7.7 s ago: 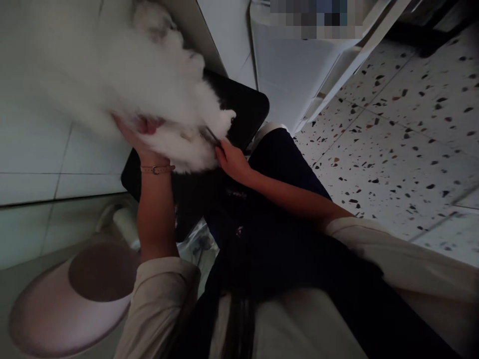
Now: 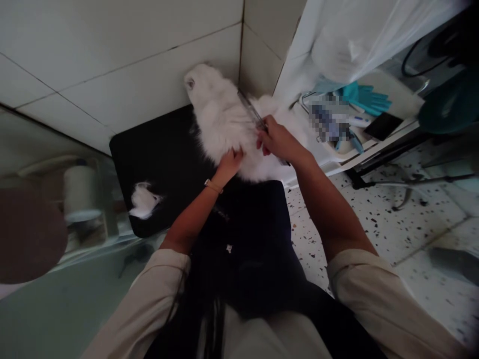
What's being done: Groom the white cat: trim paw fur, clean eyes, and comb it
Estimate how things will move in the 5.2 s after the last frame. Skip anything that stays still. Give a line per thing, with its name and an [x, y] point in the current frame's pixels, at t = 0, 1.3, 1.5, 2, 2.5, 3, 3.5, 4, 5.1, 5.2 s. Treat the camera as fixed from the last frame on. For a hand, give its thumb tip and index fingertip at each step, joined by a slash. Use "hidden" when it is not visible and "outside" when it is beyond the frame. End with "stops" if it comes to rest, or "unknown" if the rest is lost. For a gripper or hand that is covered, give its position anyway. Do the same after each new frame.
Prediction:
metal grooming comb: [257, 118] [217, 113] [217, 116] [221, 119] [218, 96] [224, 120] [224, 99] hidden hidden [240, 141]
white long-haired cat: [234, 125] [209, 117] stops
left hand: [242, 150]/[243, 152] [209, 89]/[222, 102] [210, 89]/[222, 106] [227, 104]/[230, 106] [248, 148]/[258, 142] [214, 93]/[229, 97] [234, 112]/[240, 113] [224, 107]/[242, 108] [242, 121]/[257, 117] [238, 113]/[253, 116]
right hand: [254, 128]/[254, 131] [215, 110]/[230, 111] [218, 113]/[232, 116] [222, 108]/[239, 117] [215, 89]/[234, 92] [227, 115]/[242, 114] [215, 82]/[235, 105] [223, 123]/[237, 120] [242, 135]/[255, 135] [239, 137]/[253, 136]

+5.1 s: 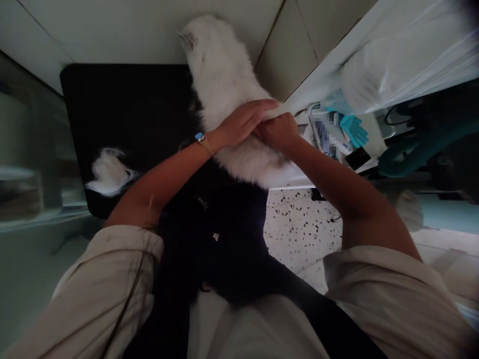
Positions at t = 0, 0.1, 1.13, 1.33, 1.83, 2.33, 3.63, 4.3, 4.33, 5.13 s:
metal grooming comb: hidden [246, 132] [271, 143] [251, 109] [245, 127] [260, 162] [210, 40] [180, 51] [181, 53] [191, 84]
left hand: [264, 113]/[277, 113] [259, 100]/[269, 110] [260, 164]/[274, 159] [255, 204]/[262, 205] [252, 101]/[259, 103] [244, 105]/[252, 91] [196, 223]/[201, 222] [165, 110]/[176, 117] [170, 113]/[180, 119] [140, 92]/[148, 94]
right hand: [251, 127]/[261, 131] [249, 129]/[260, 131] [275, 129]/[284, 143] [257, 102]/[270, 110] [247, 123]/[258, 124] [261, 156]/[274, 157] [212, 72]/[223, 56] [208, 48]/[204, 44] [211, 49]/[209, 46] [207, 74]/[212, 70]

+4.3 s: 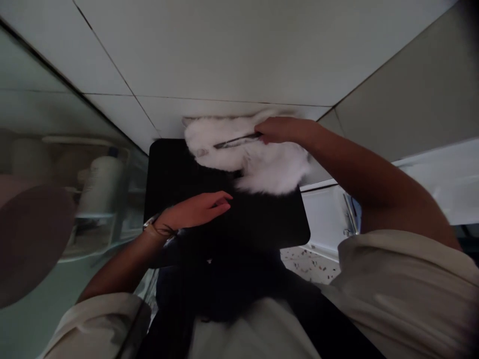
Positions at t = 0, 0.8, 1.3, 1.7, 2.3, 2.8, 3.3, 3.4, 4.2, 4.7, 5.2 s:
metal grooming comb: [239, 140] [242, 159] [263, 153] [267, 158] [267, 221] [281, 156] [266, 202] [263, 218] [281, 165] [274, 176] [295, 140]
left hand: [230, 206]/[233, 201] [206, 172]/[209, 169] [247, 173]/[249, 169] [254, 168]/[259, 163] [260, 160]/[268, 150] [278, 200]/[279, 197] [282, 157]/[284, 149] [277, 166]/[283, 159] [283, 159]/[284, 153] [273, 157]/[282, 153] unknown
right hand: [264, 141]/[263, 137] [256, 154]/[262, 154] [281, 158]/[286, 155] [279, 162]/[283, 162] [282, 216]/[283, 213] [286, 166]/[288, 173] [279, 206]/[279, 205] [277, 216]/[277, 214] [285, 174]/[285, 176] [287, 190]/[288, 188] [301, 158]/[298, 162]

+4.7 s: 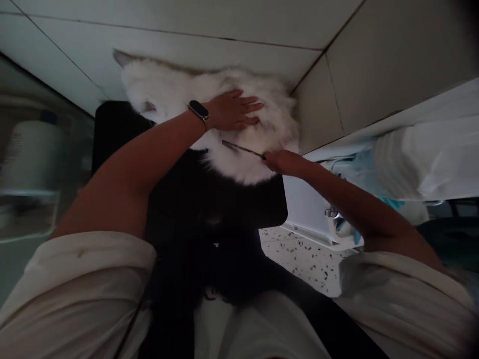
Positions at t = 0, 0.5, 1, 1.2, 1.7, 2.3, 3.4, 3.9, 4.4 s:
metal grooming comb: [249, 151] [271, 103] [257, 145] [243, 193] [267, 115] [255, 155] [276, 166] [277, 182] [269, 207]
right hand: [262, 166]/[264, 165] [277, 126]/[275, 133] [265, 158]/[266, 159] [256, 185]/[257, 186] [277, 134]/[276, 137] [267, 168]/[270, 165] [284, 179]/[287, 176] [284, 194]/[287, 190] [272, 225]/[273, 224]

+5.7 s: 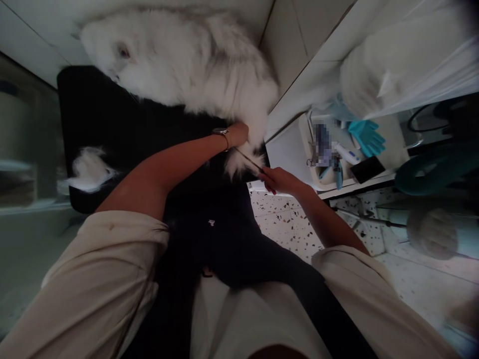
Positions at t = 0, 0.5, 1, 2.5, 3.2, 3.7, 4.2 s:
metal grooming comb: [252, 163] [254, 173] [272, 153] [273, 163] [247, 94] [83, 16] [110, 34]
white long-haired cat: [187, 65] [187, 65] [187, 65] [187, 65] [187, 65] [198, 70] [204, 71]
right hand: [259, 176]/[266, 182] [265, 190]/[271, 195] [280, 175]/[286, 182] [266, 184]/[262, 194] [234, 126]/[229, 138] [120, 59]/[133, 51] [124, 68]/[141, 72]

